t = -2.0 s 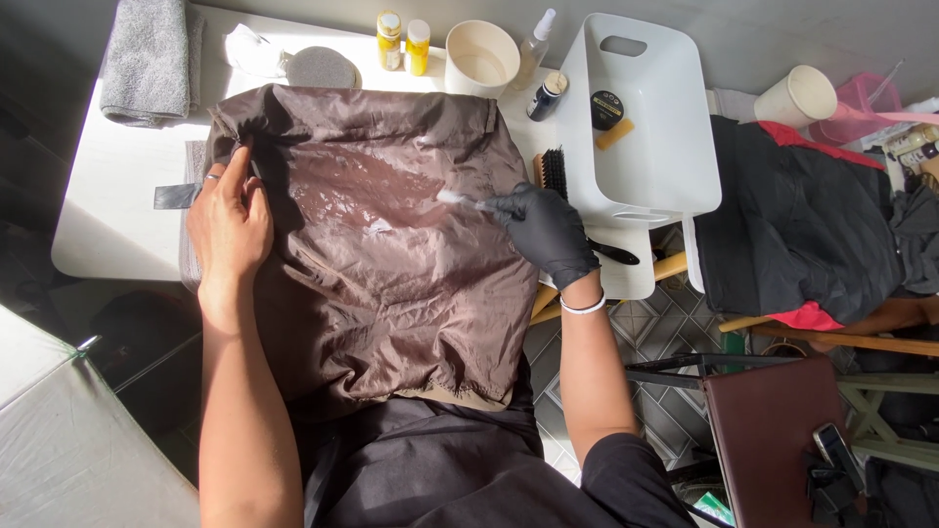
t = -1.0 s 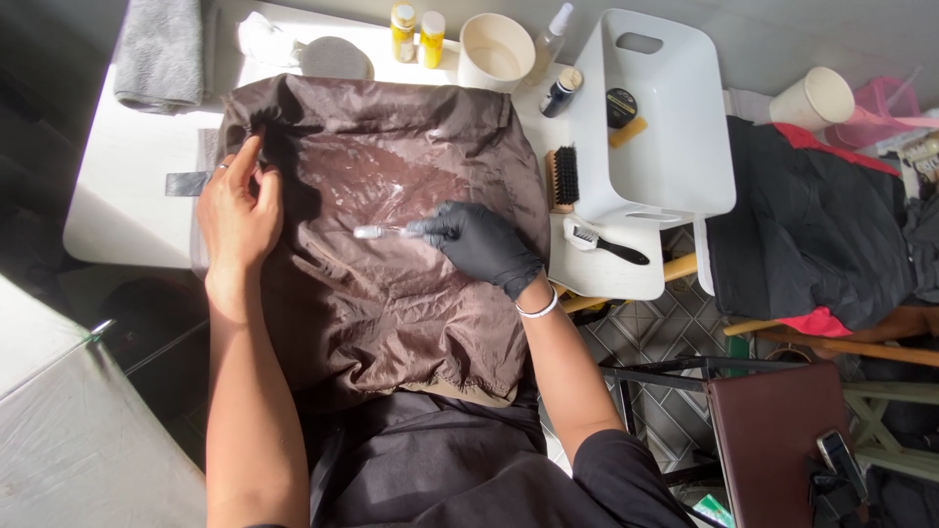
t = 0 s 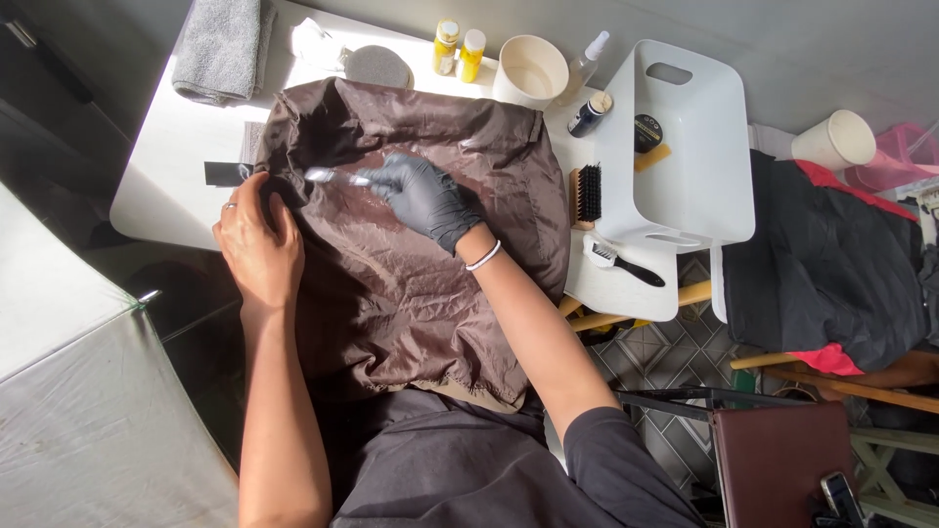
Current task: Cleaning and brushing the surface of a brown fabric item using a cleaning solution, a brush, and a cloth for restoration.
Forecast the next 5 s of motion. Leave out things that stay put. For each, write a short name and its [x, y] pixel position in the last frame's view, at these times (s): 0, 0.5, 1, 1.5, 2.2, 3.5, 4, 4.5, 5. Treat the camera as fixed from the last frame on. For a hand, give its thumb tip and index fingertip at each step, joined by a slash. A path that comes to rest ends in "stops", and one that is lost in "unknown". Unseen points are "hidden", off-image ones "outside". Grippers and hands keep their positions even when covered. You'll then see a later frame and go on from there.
clear toothbrush: [352, 179] [334, 187] [371, 209] [539, 77] [363, 185] [367, 217] [368, 224] [394, 220] [422, 209]
left hand: [274, 201]/[267, 173] [263, 192]/[257, 176] [283, 199]/[280, 185] [300, 214]/[281, 177] [281, 213]/[267, 168] stops
right hand: [378, 186]/[361, 174] [355, 197]/[341, 187] [396, 199]/[388, 189] [561, 85]/[549, 76] [391, 189]/[378, 181] [392, 229]/[379, 221] [400, 224]/[382, 210] [423, 225]/[407, 213] [437, 233]/[422, 221]

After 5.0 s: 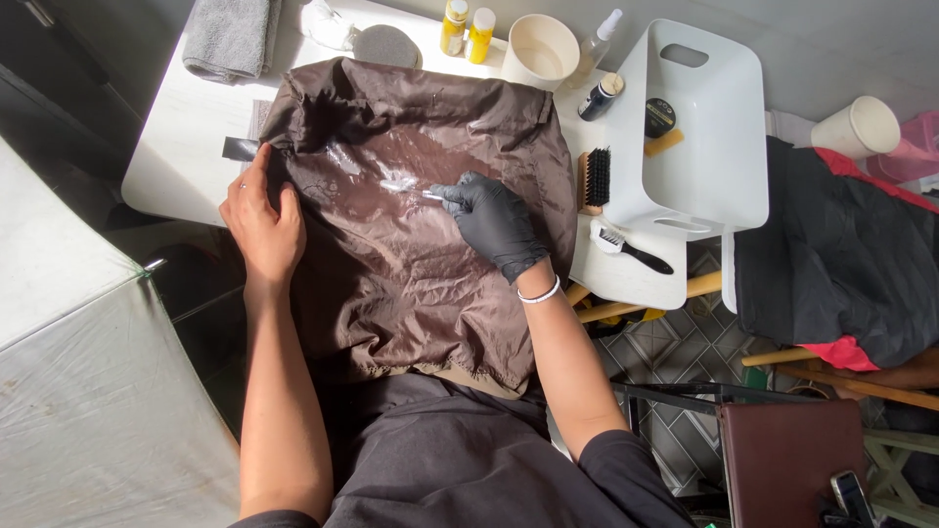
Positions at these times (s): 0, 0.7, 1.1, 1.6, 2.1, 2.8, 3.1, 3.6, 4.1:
clear toothbrush: [425, 192] [460, 204] [483, 204] [501, 213] [500, 226] [473, 204] [426, 177] [447, 163] [488, 178]
left hand: [287, 192]/[266, 147] [285, 190]/[266, 146] [286, 189]/[267, 146] [285, 189]/[268, 145] [283, 191]/[269, 144] [284, 190]/[267, 145] [291, 186]/[268, 143] [320, 164]/[326, 124] [299, 139]/[301, 108]
right hand: [441, 216]/[426, 204] [481, 225]/[468, 217] [497, 221]/[485, 212] [517, 230]/[502, 217] [529, 224]/[511, 211] [498, 210]/[484, 200] [450, 202]/[458, 216] [471, 171]/[468, 168] [512, 174]/[502, 166]

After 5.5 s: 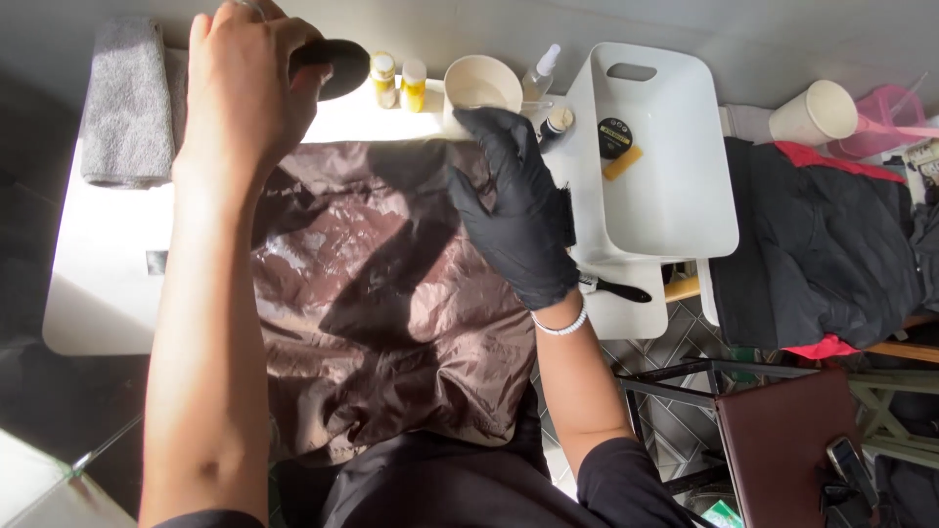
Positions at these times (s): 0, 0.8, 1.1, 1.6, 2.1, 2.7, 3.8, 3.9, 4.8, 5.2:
round gray sponge pad: [329, 69] [270, 235] [291, 258] [395, 316] [308, 218] [370, 273] [342, 211] [356, 213] [343, 191] [397, 202]
left hand: [319, 72]/[316, 45] [215, 248]/[233, 233] [217, 262]/[241, 232] [216, 258]/[244, 228] [230, 221]/[259, 203] [265, 219]/[287, 192] [303, 224]/[311, 196] [321, 225]/[313, 194] [311, 223]/[300, 173] [341, 224]/[322, 189]
right hand: [454, 170]/[464, 113] [266, 255]/[242, 254] [290, 285]/[269, 296] [400, 337]/[379, 340] [324, 236]/[287, 231] [400, 299]/[349, 297] [338, 235]/[328, 248] [362, 235]/[345, 244] [338, 213]/[318, 200] [398, 221]/[379, 210]

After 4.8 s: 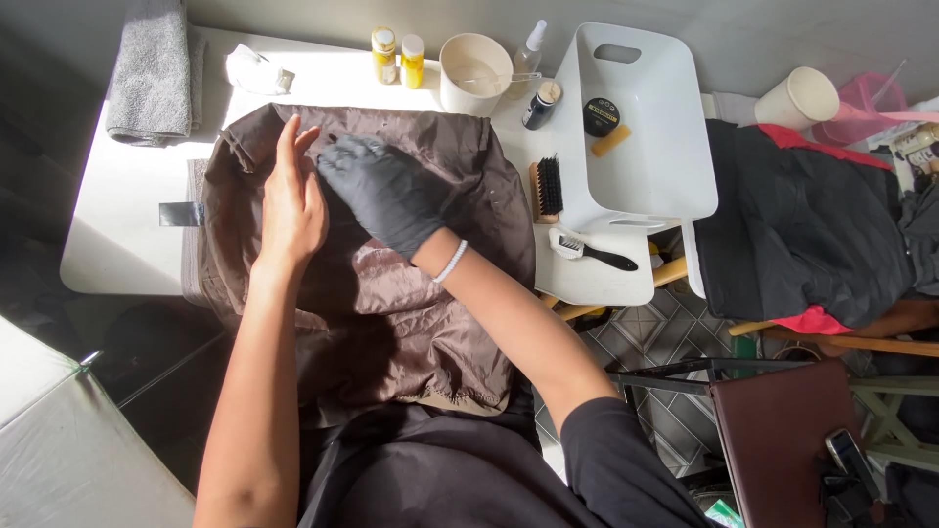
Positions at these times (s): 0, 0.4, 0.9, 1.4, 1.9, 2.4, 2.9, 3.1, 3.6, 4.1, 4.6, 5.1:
round gray sponge pad: [343, 158] [394, 175] [374, 186] [451, 250] [404, 170] [471, 201] [482, 190] [482, 202] stops
small white cloth: [258, 72] [258, 72] [258, 72] [258, 72] [258, 72] [258, 72] [258, 72] [284, 87] [374, 117] [373, 198] [344, 200] [319, 202]
left hand: [308, 167]/[299, 119] [338, 178]/[322, 147] [334, 169]/[327, 151] [354, 189]/[336, 151] [336, 197]/[303, 165] [338, 204]/[298, 167] [249, 84]/[255, 64] [257, 88]/[276, 86] [350, 113]/[351, 78] [333, 206]/[327, 171] [308, 140]/[312, 163] [291, 132]/[325, 141]
right hand: [336, 172]/[318, 159] [394, 186]/[376, 176] [389, 200]/[372, 183] [444, 266]/[431, 257] [409, 181]/[386, 164] [476, 193]/[456, 161] [457, 205]/[445, 165] [465, 228]/[450, 198] [440, 187]/[444, 152] [379, 189]/[381, 164] [353, 178]/[340, 171] [346, 224]/[330, 212]

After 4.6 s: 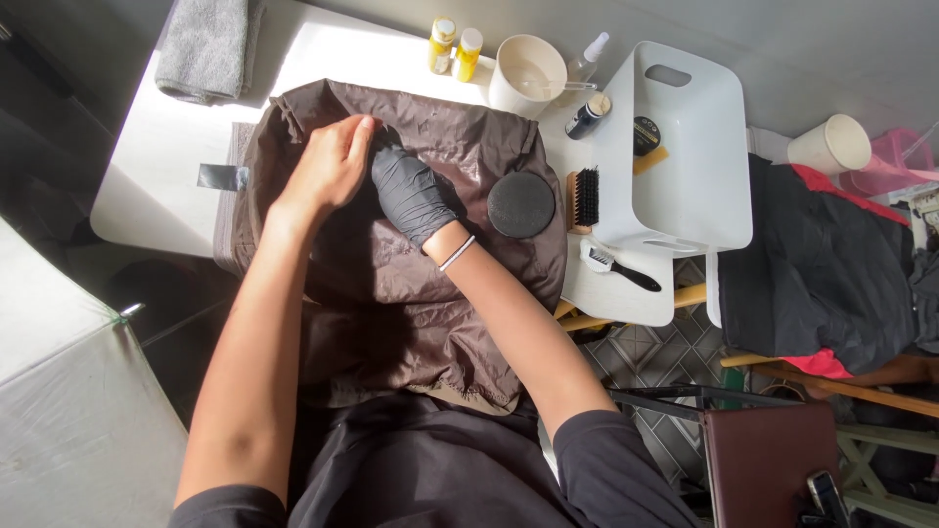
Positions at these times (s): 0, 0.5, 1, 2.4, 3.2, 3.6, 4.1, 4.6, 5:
small white cloth: [389, 182] [361, 181] [375, 239] [403, 219] [446, 209] [457, 210] [490, 169] [464, 142] [477, 131]
left hand: [367, 117]/[365, 140] [351, 106]/[378, 120] [352, 108]/[377, 119] [406, 102]/[425, 126] [406, 114]/[422, 133] [412, 118]/[424, 134] [415, 125]/[413, 149] [405, 150]/[428, 126] [460, 170]/[469, 161]
right hand: [394, 160]/[382, 152] [384, 206]/[370, 191] [403, 251]/[370, 235] [440, 231]/[400, 215] [452, 208]/[455, 166] [455, 205]/[439, 191] [475, 172]/[489, 136] [453, 147]/[458, 125] [464, 138]/[479, 114]

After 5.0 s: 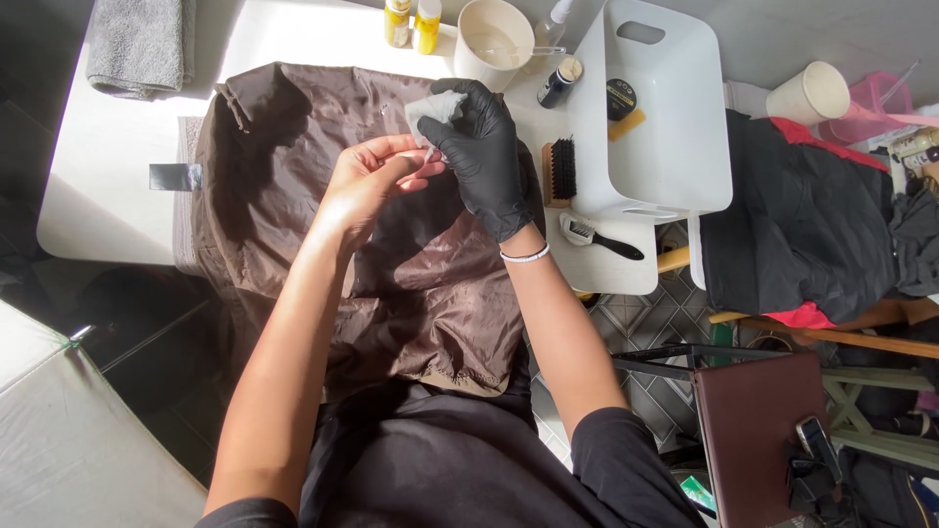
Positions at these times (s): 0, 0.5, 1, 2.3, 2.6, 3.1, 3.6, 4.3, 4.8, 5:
small white cloth: [434, 114] [431, 124] [421, 126] [479, 121] [469, 142] [454, 177] [438, 211] [437, 201] [437, 193] [508, 175]
left hand: [422, 157]/[430, 146] [418, 154]/[411, 130] [408, 137]/[391, 126] [400, 142]/[407, 118] [402, 104]/[415, 105] [412, 127]/[424, 123] [337, 81]/[344, 68] [246, 120]/[238, 116] [258, 120]/[214, 78] [392, 146]/[378, 111]
right hand: [421, 123]/[434, 95] [430, 126]/[438, 88] [418, 137]/[438, 107] [469, 123]/[475, 99] [425, 140]/[418, 139] [437, 195]/[426, 208] [446, 220]/[427, 199] [297, 202]/[282, 213] [436, 212]/[435, 181] [510, 188]/[520, 158]

